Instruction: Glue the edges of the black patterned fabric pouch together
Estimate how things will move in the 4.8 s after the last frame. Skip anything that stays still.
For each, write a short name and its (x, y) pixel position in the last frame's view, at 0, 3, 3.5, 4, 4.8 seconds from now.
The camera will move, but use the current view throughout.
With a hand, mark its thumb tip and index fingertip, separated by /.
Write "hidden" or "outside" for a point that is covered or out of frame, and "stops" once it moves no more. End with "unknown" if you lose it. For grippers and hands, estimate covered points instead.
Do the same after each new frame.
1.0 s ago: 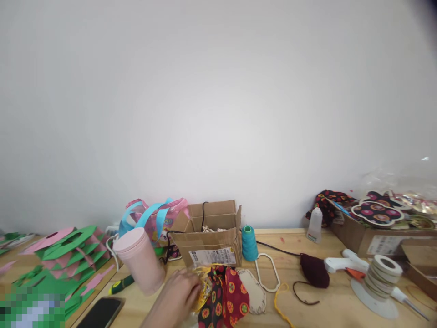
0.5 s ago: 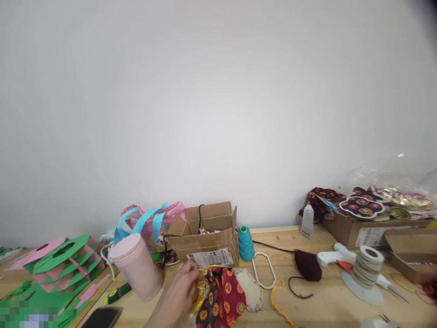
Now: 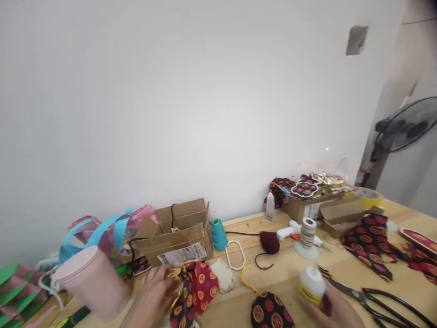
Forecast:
glue bottle with yellow label: (311, 286) hidden hidden (321, 280) (277, 261)
left hand: (175, 288)/(180, 287) (170, 283)/(173, 282) (167, 284)/(169, 282) (168, 282)/(166, 288) (219, 274)/(212, 271)

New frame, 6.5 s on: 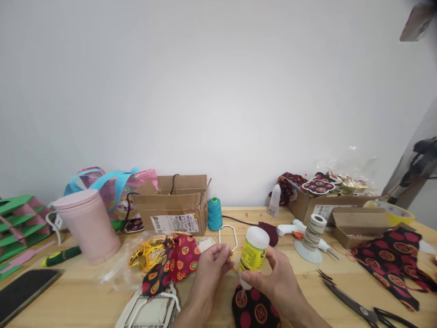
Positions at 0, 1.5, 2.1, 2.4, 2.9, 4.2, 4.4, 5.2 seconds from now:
glue bottle with yellow label: (253, 254) (253, 256) (252, 258) (252, 258) (252, 258) (252, 259) (252, 258) (268, 240)
right hand: (240, 271)/(243, 254) (240, 271)/(244, 257) (239, 277)/(242, 258) (238, 279)/(242, 260) (239, 280)/(242, 259) (240, 280)/(242, 262) (238, 280)/(241, 260) (265, 235)/(263, 238)

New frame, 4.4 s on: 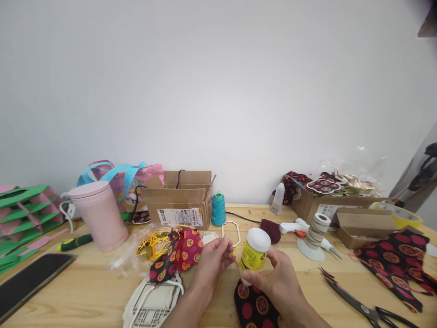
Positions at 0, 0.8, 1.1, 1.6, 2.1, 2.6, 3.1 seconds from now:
glue bottle with yellow label: (255, 252) (271, 236) (272, 236) (280, 230) stops
left hand: (231, 235)/(231, 246) (241, 245)/(237, 251) (242, 271)/(242, 275) (243, 273)/(242, 279) (238, 266)/(240, 271) (247, 284)/(251, 291) (243, 277)/(249, 280)
right hand: (241, 272)/(244, 253) (269, 231)/(266, 234) (272, 229)/(267, 231) (283, 222)/(278, 223) (281, 223)/(275, 224) stops

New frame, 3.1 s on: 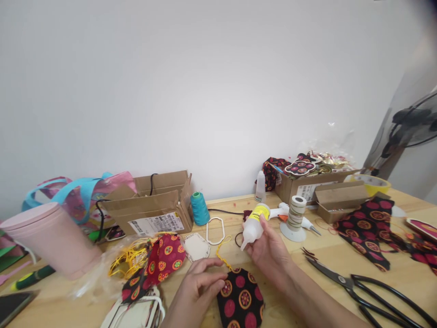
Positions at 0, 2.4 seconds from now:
left hand: (223, 277)/(232, 277) (136, 252)/(137, 260)

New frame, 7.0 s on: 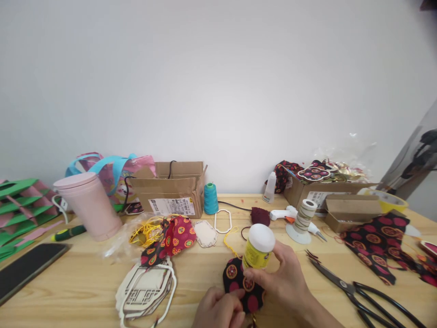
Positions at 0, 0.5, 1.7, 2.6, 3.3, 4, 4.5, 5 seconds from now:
glue bottle with yellow label: (258, 249) (279, 226) (282, 225) (284, 223) (280, 225) (278, 226) stops
right hand: (243, 266)/(249, 251) (279, 221)/(273, 221) (283, 219)/(274, 218) (285, 218)/(276, 217) (284, 215)/(276, 216) (282, 216)/(277, 216) (276, 220)/(275, 216) (277, 217)/(273, 216)

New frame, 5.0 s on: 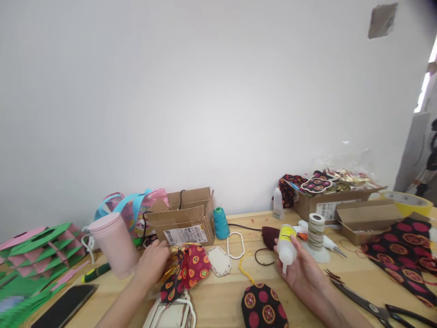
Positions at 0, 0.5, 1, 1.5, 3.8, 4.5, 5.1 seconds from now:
glue bottle with yellow label: (287, 245) (287, 246) (287, 246) (285, 248) (262, 292) stops
left hand: (167, 254)/(168, 261) (170, 255)/(169, 261) (155, 236)/(153, 243) (149, 227)/(143, 244) outside outside outside
right hand: (286, 236)/(282, 235) (288, 236)/(282, 236) (288, 236)/(282, 236) (285, 237)/(278, 238) outside/(252, 299) outside/(253, 299) outside/(252, 299)

